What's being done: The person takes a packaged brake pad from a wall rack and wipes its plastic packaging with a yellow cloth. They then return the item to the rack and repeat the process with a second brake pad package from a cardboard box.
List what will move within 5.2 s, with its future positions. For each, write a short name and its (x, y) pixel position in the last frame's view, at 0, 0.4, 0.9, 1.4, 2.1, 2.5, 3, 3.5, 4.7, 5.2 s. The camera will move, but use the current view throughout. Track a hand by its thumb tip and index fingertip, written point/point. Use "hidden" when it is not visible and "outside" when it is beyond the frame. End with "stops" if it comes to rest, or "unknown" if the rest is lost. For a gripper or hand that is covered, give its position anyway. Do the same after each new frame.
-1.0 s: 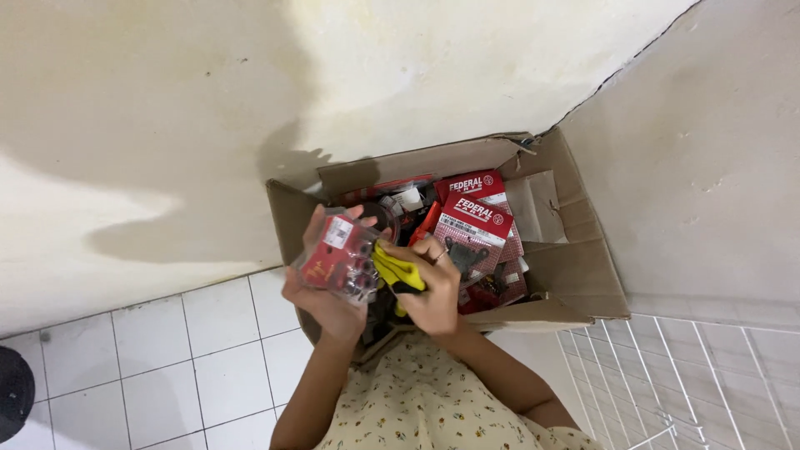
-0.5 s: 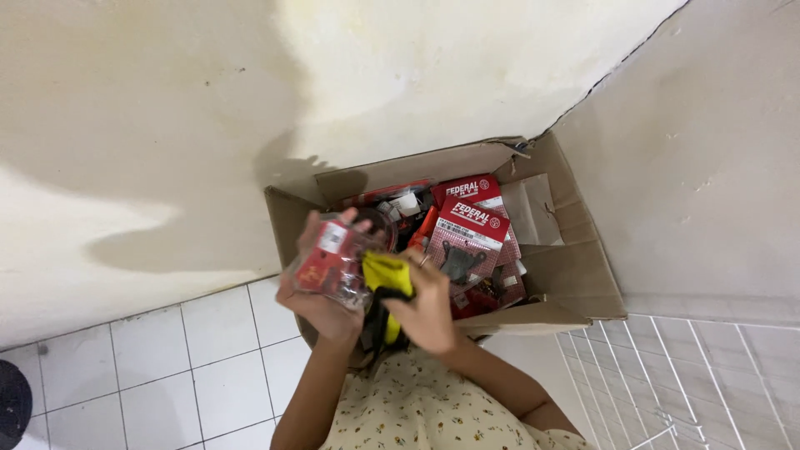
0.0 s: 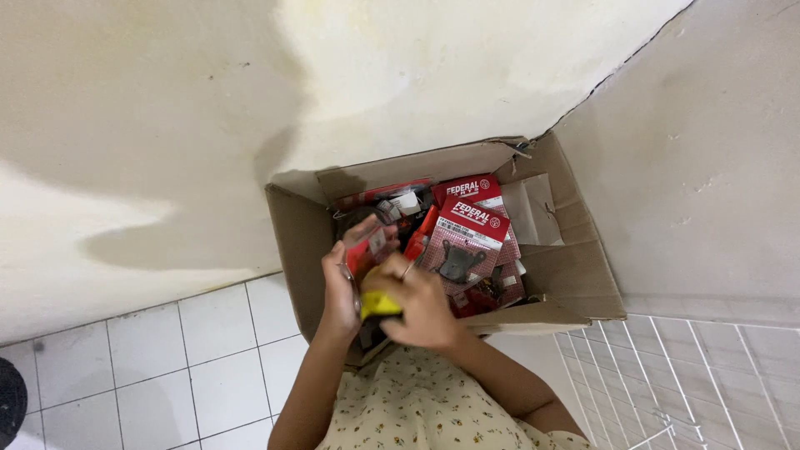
small red parts package in clear plastic: (365, 256) (363, 257) (359, 291) (372, 288) (364, 291) (353, 279) (333, 261) (354, 280) (365, 283) (381, 283)
yellow and black cloth: (379, 305) (376, 313) (379, 267) (393, 261) (383, 270) (397, 261) (380, 305) (388, 292) (397, 260) (412, 260)
left hand: (337, 242)/(379, 220) (332, 243)/(376, 219) (338, 257)/(373, 229) (342, 260)/(375, 233) (333, 259)/(368, 238) (304, 271)/(349, 232) (275, 265)/(310, 213) (335, 305)/(339, 246) (334, 287)/(367, 229) (352, 269)/(378, 227)
right hand: (390, 304)/(375, 283) (380, 306)/(365, 292) (380, 283)/(379, 249) (381, 268)/(375, 247) (389, 273)/(374, 243) (388, 270)/(383, 242) (375, 312)/(372, 280) (377, 291)/(378, 263) (390, 252)/(387, 230) (404, 258)/(404, 231)

